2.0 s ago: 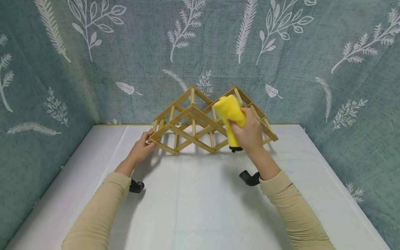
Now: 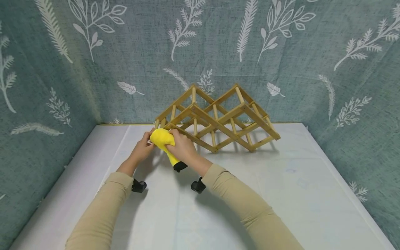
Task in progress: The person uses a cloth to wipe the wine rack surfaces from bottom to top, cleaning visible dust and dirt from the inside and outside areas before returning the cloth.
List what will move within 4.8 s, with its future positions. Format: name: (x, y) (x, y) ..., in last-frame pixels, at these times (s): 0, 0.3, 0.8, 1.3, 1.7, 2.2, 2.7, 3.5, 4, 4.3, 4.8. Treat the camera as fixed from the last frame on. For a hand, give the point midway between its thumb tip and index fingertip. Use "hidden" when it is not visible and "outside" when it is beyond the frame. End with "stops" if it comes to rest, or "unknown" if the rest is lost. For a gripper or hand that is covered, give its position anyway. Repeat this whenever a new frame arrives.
yellow cloth with black edge: (166, 146) (171, 139) (189, 124) (203, 142) (205, 155) (171, 160) (173, 161) (177, 161) (156, 157) (171, 160) (161, 163)
left hand: (153, 136) (153, 136) (153, 136) (154, 134) (155, 128) (154, 133) stops
right hand: (164, 137) (171, 129) (187, 118) (199, 137) (199, 150) (168, 157) (172, 156) (174, 156) (153, 154) (166, 157) (159, 158)

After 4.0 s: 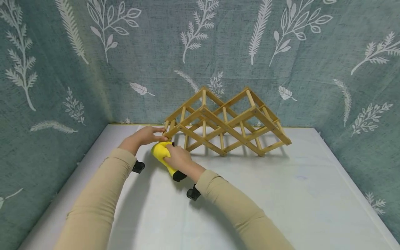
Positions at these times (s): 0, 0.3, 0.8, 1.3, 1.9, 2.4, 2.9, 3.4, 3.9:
yellow cloth with black edge: (165, 158) (179, 162) (170, 163) (172, 167) (191, 146) (237, 124) (302, 138) (316, 154) (318, 158)
left hand: (162, 134) (163, 134) (164, 134) (163, 134) (163, 134) (163, 134) (169, 126) (180, 121) (180, 121)
right hand: (162, 154) (174, 158) (167, 159) (166, 161) (186, 139) (231, 114) (296, 124) (310, 140) (312, 145)

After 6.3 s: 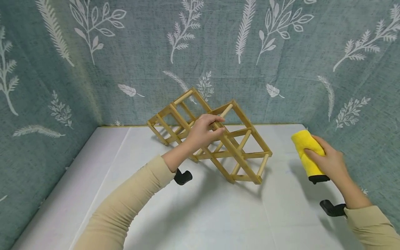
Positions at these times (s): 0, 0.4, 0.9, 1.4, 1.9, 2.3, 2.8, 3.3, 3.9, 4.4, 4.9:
yellow cloth with black edge: (309, 154) (307, 155) (303, 156) (299, 156) (298, 158) (298, 159) (301, 162) (303, 163) (300, 163) (303, 166) (302, 166)
wooden lattice wine rack: (210, 137) (210, 142) (207, 150) (208, 151) (214, 154) (224, 157) (228, 159) (225, 159) (217, 143) (216, 143) (215, 140)
left hand: (220, 124) (210, 131) (196, 135) (195, 135) (198, 137) (208, 137) (213, 134) (199, 146) (177, 121) (168, 129) (161, 146)
right hand: (303, 141) (301, 141) (297, 142) (292, 143) (291, 145) (290, 146) (293, 149) (294, 150) stops

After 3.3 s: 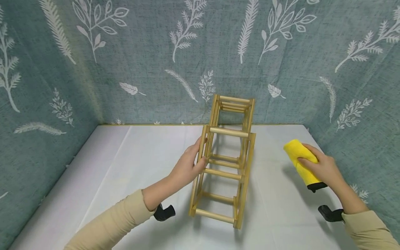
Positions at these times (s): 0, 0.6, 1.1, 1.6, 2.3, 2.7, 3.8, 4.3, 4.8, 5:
yellow cloth with black edge: (304, 163) (301, 163) (304, 166) (303, 166) (295, 159) (279, 164) (306, 154) (261, 167) (322, 146) (305, 154)
wooden lattice wine rack: (226, 158) (218, 143) (217, 142) (217, 140) (216, 129) stops
left hand: (200, 145) (179, 120) (170, 128) (162, 145) (154, 138) stops
right hand: (295, 150) (292, 151) (294, 153) (294, 153) (288, 146) (270, 156) (296, 145) (253, 162) (310, 138) (294, 147)

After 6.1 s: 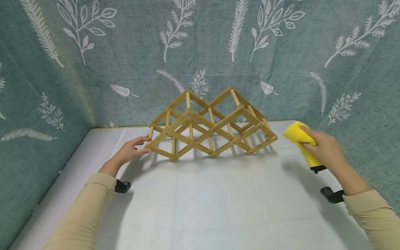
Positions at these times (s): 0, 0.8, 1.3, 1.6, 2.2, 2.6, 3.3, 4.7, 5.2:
yellow cloth with black edge: (304, 142) (231, 157) (230, 158) (230, 158) (247, 148) (219, 157) (175, 173) (222, 138) (250, 123)
right hand: (291, 135) (222, 153) unknown

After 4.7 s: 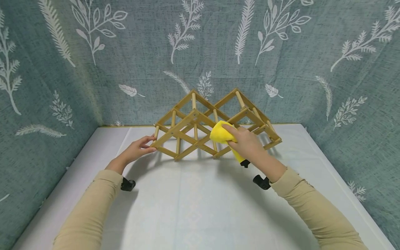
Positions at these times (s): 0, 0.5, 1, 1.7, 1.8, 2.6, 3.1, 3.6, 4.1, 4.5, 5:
yellow cloth with black edge: (227, 139) (255, 124) (215, 150) (181, 168) (181, 168) (213, 148) (249, 127) (243, 134) (171, 149) (180, 137) (207, 122)
right hand: (220, 134) (248, 117) (208, 144) (174, 164) (174, 164) (205, 143) (241, 120) (234, 127) (166, 147) (174, 133) (198, 117)

